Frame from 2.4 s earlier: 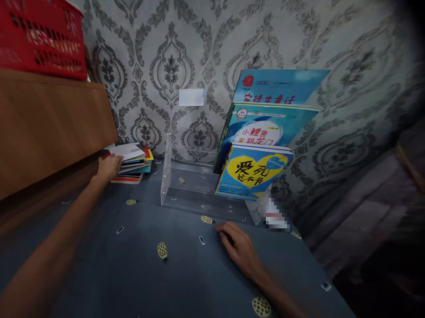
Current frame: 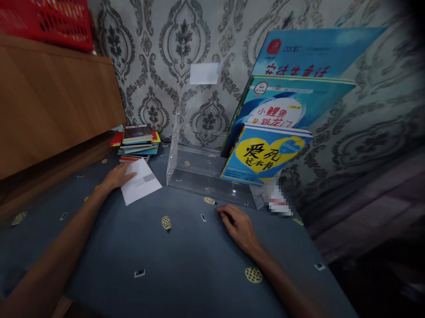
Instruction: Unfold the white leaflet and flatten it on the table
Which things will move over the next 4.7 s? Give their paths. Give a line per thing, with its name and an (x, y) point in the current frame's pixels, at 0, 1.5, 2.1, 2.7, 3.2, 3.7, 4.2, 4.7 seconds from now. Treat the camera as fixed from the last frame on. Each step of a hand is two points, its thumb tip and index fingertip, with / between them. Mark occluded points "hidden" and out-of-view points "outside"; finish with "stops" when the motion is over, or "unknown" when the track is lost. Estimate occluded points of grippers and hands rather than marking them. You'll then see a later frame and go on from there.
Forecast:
white leaflet: (139, 181) (196, 236) (225, 247) (219, 243) (218, 242) (216, 240) (217, 242) (222, 244)
left hand: (135, 171)/(132, 164) (177, 219)/(174, 212) (192, 230)/(192, 227) (192, 226)/(193, 218) (212, 238)/(213, 224) (210, 254)/(210, 217) (196, 273)/(209, 217) (200, 270)/(214, 235)
right hand: (223, 213)/(216, 214) (220, 221)/(211, 220) (202, 243)/(195, 228) (234, 234)/(231, 219) (231, 234)/(229, 218) (230, 233)/(229, 217) (220, 260)/(215, 229) (233, 241)/(226, 221)

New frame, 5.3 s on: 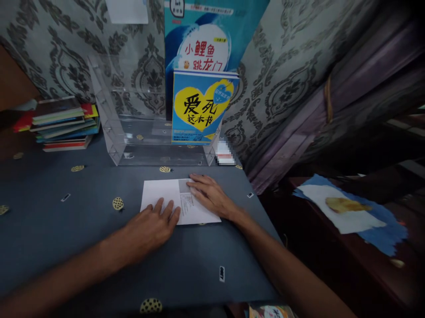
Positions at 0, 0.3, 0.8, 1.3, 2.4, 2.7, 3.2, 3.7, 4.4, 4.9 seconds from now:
white leaflet: (178, 201) (183, 199) (170, 202) (172, 214) (172, 213) (173, 214) (175, 213) (170, 214) stops
left hand: (154, 228)/(179, 213) (163, 213)/(174, 211) (156, 202)/(161, 196) (157, 194)/(158, 184) (156, 195)/(158, 183) (166, 205)/(174, 195) (179, 255)/(204, 264) (151, 232)/(161, 208) (153, 201)/(158, 183) (157, 198)/(159, 177)
right hand: (190, 190)/(184, 185) (218, 162)/(196, 184) (192, 189)/(188, 186) (188, 194)/(192, 188) (187, 189)/(180, 177) (188, 186)/(181, 176) (187, 185)/(180, 176) (154, 233)/(143, 224) (192, 269)/(175, 262) (170, 212)/(168, 189)

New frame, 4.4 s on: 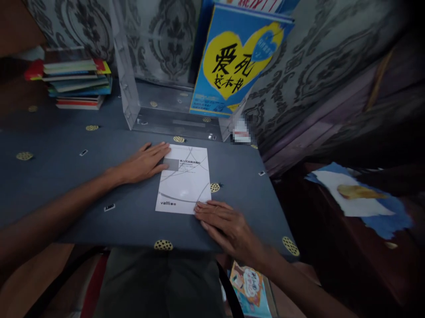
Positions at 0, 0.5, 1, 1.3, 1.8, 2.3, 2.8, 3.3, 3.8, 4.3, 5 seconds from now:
white leaflet: (185, 178) (184, 179) (185, 178) (188, 176) (190, 170) (191, 168) (188, 177) (191, 181) stops
blue book with yellow heart: (236, 64) (236, 64) (236, 64) (236, 64) (236, 64) (236, 64) (236, 64) (236, 64) (227, 74) stops
left hand: (167, 166)/(172, 150) (172, 163)/(174, 144) (171, 144)/(168, 138) (176, 153)/(184, 148) (170, 144)/(177, 143) (172, 150)/(180, 143) (174, 149)/(172, 143) (193, 65)/(199, 38) (206, 39)/(221, 1) (203, 44)/(216, 3) (204, 43)/(219, 9)
right hand: (204, 223)/(189, 216) (183, 178)/(183, 157) (186, 178)/(184, 155) (198, 171)/(199, 149) (212, 154)/(211, 160) (214, 154)/(210, 158) (204, 163)/(205, 166) (264, 96)/(259, 88) (267, 44)/(282, 9) (264, 54)/(280, 16) (268, 54)/(281, 14)

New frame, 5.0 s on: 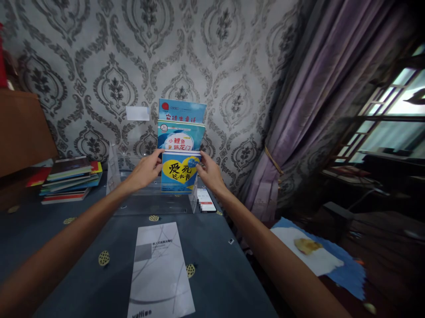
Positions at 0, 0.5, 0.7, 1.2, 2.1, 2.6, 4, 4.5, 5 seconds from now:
left hand: (161, 165)/(166, 152) (159, 163)/(165, 151) (157, 163)/(165, 151) (159, 163)/(165, 151) (140, 247)/(144, 231) (148, 232)/(148, 225) (164, 189)/(163, 174) (164, 188)/(164, 173) (146, 228)/(142, 229)
right hand: (196, 165)/(196, 150) (197, 164)/(196, 150) (196, 165)/(196, 151) (197, 164)/(195, 152) (164, 261)/(158, 246) (165, 262)/(158, 245) (191, 185)/(196, 173) (190, 185)/(195, 174) (166, 244)/(168, 229)

